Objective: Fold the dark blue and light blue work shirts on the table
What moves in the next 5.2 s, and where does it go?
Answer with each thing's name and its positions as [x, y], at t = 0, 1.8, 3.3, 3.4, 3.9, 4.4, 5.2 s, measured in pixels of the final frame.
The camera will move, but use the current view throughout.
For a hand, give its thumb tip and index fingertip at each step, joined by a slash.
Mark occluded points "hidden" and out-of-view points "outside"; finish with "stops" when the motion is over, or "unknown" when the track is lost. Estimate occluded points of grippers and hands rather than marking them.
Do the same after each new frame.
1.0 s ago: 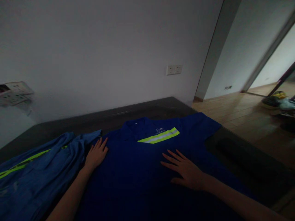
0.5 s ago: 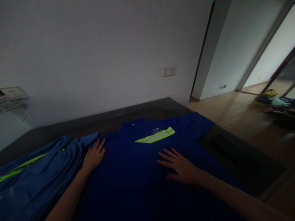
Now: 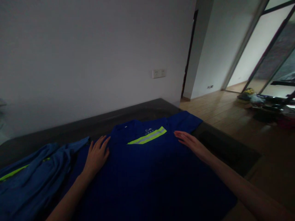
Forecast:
dark blue work shirt: [141, 172] [145, 165] [141, 173] [141, 171] [140, 173] [138, 177] [145, 174]
left hand: [108, 147]/[110, 137] [170, 135]/[165, 128] [136, 141]/[145, 137] [138, 143]/[146, 137] [133, 141]/[138, 139] unknown
right hand: [181, 136]/[176, 133] [210, 110]/[208, 107] [157, 152]/[150, 149] [157, 152]/[150, 149] [157, 152]/[150, 148] [160, 145]/[152, 141] [179, 136]/[171, 130]

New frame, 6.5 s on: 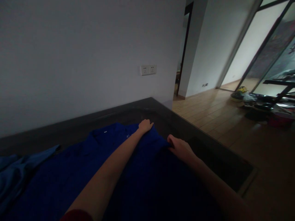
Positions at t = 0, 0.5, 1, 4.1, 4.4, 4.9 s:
dark blue work shirt: [128, 178] [128, 177] [128, 177] [121, 185] [120, 189] [121, 182]
right hand: [171, 147]/[169, 144] [173, 151]/[169, 152] [175, 147]/[169, 146] [172, 137]/[167, 136] [164, 148]/[165, 145] [166, 151]/[166, 146]

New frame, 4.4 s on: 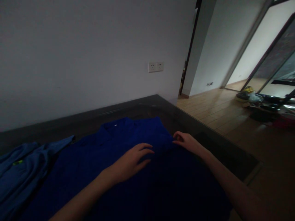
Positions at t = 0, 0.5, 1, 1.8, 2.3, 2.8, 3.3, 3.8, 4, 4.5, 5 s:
dark blue work shirt: [134, 175] [133, 170] [130, 171] [130, 164] [128, 163] [127, 162] [127, 164] [127, 166] stops
left hand: [149, 159]/[155, 153] [175, 150]/[174, 138] [175, 149]/[174, 137] [179, 154]/[179, 143] [180, 154]/[180, 142] [181, 157]/[182, 147] [183, 156]/[182, 143] [183, 157]/[178, 143] [183, 157]/[178, 143] [183, 158]/[179, 145] [181, 153]/[179, 141]
right hand: [173, 141]/[174, 139] [175, 144]/[174, 140] [175, 142]/[177, 141] [163, 120]/[160, 120] [153, 117]/[158, 120] [154, 116]/[157, 117] [155, 112]/[157, 113] [155, 118]/[159, 118] [156, 116]/[158, 116] [154, 117]/[156, 116] [160, 109]/[161, 111]

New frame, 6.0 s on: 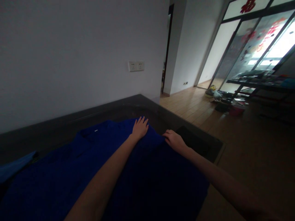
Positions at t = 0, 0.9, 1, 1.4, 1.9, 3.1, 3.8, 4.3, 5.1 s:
dark blue work shirt: [120, 178] [121, 176] [121, 175] [120, 173] stops
left hand: [148, 126]/[148, 120] [149, 125]/[150, 119] [154, 128]/[156, 125] [163, 141]/[164, 138] [158, 132]/[159, 127] [160, 140]/[161, 138] [159, 138]/[160, 137] [160, 140]/[161, 138] [163, 146]/[167, 139]
right hand: [166, 139]/[163, 138] [167, 142]/[167, 140] [167, 141]/[167, 140] [168, 141]/[167, 141] [166, 141]/[164, 140] [168, 145]/[164, 141] [167, 141]/[166, 142] [169, 144]/[165, 143] [170, 145]/[165, 142]

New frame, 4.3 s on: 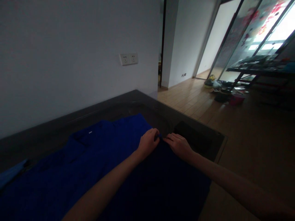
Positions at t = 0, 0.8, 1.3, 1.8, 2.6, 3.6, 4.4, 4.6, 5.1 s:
left hand: [157, 138]/[159, 135] [161, 144]/[165, 136] [161, 146]/[165, 135] [153, 132]/[150, 124] unknown
right hand: [168, 142]/[163, 141] [168, 142]/[163, 140] [171, 139]/[167, 140] [160, 150]/[155, 141] [166, 154]/[158, 144] [166, 137]/[162, 133] [167, 150]/[161, 149] [169, 140]/[165, 141] [135, 121]/[137, 117]

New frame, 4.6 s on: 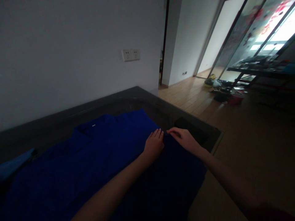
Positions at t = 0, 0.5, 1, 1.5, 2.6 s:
dark blue work shirt: [116, 169] [118, 166] [117, 166] [119, 169] [115, 182]
left hand: [161, 141]/[163, 132] [165, 144]/[164, 133] [168, 145]/[165, 133] [169, 150]/[174, 140] outside
right hand: [170, 133]/[166, 134] [137, 116]/[138, 112] [133, 118]/[136, 111] [138, 110]/[137, 107] [142, 132]/[140, 123]

